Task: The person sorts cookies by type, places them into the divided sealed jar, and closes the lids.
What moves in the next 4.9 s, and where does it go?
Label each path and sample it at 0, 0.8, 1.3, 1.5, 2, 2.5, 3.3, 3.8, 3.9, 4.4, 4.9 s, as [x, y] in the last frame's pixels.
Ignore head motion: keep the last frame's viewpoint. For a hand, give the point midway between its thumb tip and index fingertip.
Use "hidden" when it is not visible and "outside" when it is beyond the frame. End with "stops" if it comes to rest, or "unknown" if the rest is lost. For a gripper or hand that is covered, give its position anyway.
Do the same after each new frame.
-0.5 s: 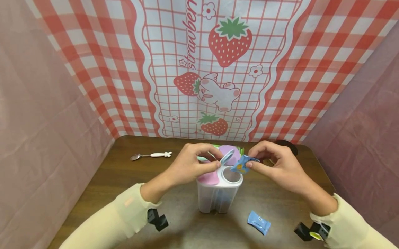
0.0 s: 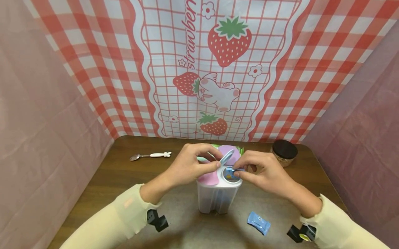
light blue cookie packet: [259, 223] [259, 223] [259, 223] [259, 223] [258, 223] [259, 223] [255, 189] [248, 162] [243, 163] [231, 172] hidden
right hand: [234, 172] [237, 175] [246, 191] [248, 201] [251, 215] [250, 216] [255, 184] [254, 159] [248, 159] [234, 170] [234, 173]

